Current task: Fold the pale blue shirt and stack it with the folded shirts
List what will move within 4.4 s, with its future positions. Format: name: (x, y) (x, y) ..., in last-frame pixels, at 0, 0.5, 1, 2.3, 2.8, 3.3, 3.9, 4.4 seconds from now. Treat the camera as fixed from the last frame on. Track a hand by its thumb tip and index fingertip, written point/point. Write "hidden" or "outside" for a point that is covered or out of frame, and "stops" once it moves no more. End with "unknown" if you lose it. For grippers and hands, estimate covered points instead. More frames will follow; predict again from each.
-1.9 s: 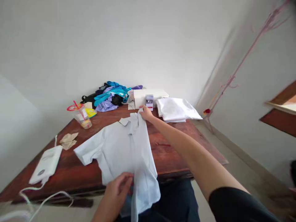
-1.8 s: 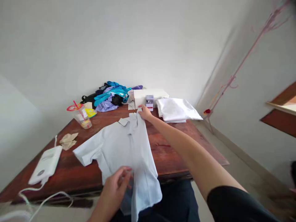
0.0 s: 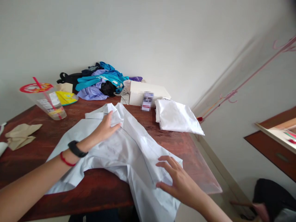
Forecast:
pale blue short-sleeved shirt: (124, 151) (122, 159) (118, 173) (123, 168) (119, 167) (117, 166) (114, 162) (114, 165)
left hand: (123, 130)/(121, 117) (116, 181)/(122, 189) (105, 169)/(114, 163) (131, 118)/(130, 119) (122, 126)/(123, 120) (127, 118)/(127, 118) (142, 194)/(149, 196) (162, 185)/(164, 187)
right hand: (159, 181)/(156, 165) (171, 174)/(162, 170) (180, 174)/(173, 172) (190, 168)/(188, 164) (172, 204)/(169, 196) outside outside (142, 213)/(141, 189)

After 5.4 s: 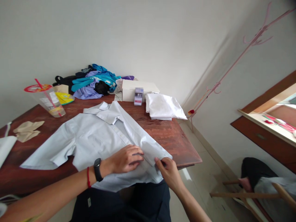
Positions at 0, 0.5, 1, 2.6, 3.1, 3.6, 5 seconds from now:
pale blue short-sleeved shirt: (111, 144) (111, 143) (110, 143) (115, 149) (114, 148) (115, 151) (114, 148)
left hand: (139, 163)/(144, 161) (139, 163)/(145, 161) (136, 153)/(142, 152) unknown
right hand: (155, 157)/(160, 170) (157, 157)/(160, 172) (150, 168)/(151, 169) (150, 162)/(149, 163) (150, 163)/(150, 164) (150, 162)/(150, 164) (154, 163)/(152, 166)

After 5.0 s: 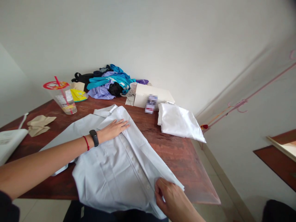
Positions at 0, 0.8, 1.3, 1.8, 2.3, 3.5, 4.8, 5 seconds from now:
pale blue short-sleeved shirt: (118, 160) (118, 160) (118, 159) (117, 162) (114, 161) (109, 162) (119, 154) (118, 156)
left hand: (118, 129)/(130, 126) (111, 133)/(120, 125) (124, 144)/(135, 142) (120, 140)/(130, 138) (116, 142)/(126, 142) (131, 120)/(130, 113) (141, 133)/(144, 122) (145, 145)/(149, 136)
right hand: (161, 192)/(158, 196) (159, 180)/(154, 177) (155, 205)/(152, 179) (168, 213)/(160, 210) outside (152, 181)/(154, 162) (147, 150)/(148, 138) (149, 155)/(153, 141)

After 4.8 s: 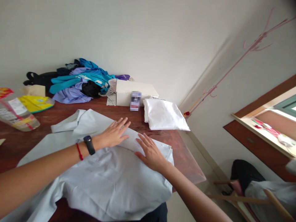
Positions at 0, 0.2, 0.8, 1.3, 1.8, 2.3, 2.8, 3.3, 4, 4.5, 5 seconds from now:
pale blue short-sleeved shirt: (106, 165) (105, 167) (106, 169) (105, 174) (101, 182) (107, 172) (109, 169) (109, 174) (111, 174) (114, 170) (111, 175)
left hand: (128, 135)/(130, 123) (134, 147)/(138, 136) (116, 200)/(130, 168) (118, 219)/(131, 214) (129, 190)/(119, 206) (96, 162)/(107, 153) (93, 141)/(97, 142) (83, 135)/(85, 129) (84, 139)/(83, 129) (109, 157)/(110, 138) (101, 149)/(104, 135)
right hand: (137, 153)/(136, 140) (140, 156)/(142, 141) (164, 162)/(163, 150) (155, 199)/(148, 190) outside/(142, 196) outside/(138, 208) outside/(135, 211) outside outside outside outside

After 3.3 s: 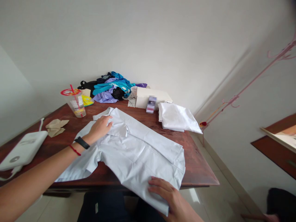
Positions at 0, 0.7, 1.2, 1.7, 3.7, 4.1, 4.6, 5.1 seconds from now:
pale blue short-sleeved shirt: (130, 153) (132, 152) (134, 151) (132, 153) (139, 174) (137, 160) (137, 153) (137, 156)
left hand: (114, 123)/(114, 120) (114, 126)/(113, 120) (130, 143)/(130, 129) (124, 136)/(126, 127) (75, 143)/(76, 135) (127, 119)/(126, 120) (125, 114)/(124, 115) (121, 125)/(121, 118)
right hand: (157, 208)/(146, 190) (158, 201)/(148, 192) (158, 201)/(149, 191) (158, 201)/(147, 192) (203, 217)/(190, 211) (188, 160)/(187, 167) (187, 155)/(190, 163) (185, 156)/(185, 159)

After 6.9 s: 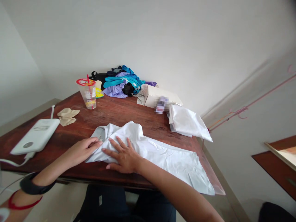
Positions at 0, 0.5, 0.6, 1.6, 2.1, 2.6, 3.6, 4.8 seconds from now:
pale blue short-sleeved shirt: (153, 157) (154, 158) (154, 158) (154, 158) (154, 159) (153, 159) (152, 158) (144, 155)
right hand: (105, 169)/(102, 149) (113, 158)/(112, 150) (113, 159)/(111, 153) (113, 159)/(111, 152) (113, 161)/(111, 153) (113, 163)/(109, 150) (107, 168)/(107, 151) (143, 129)/(147, 127)

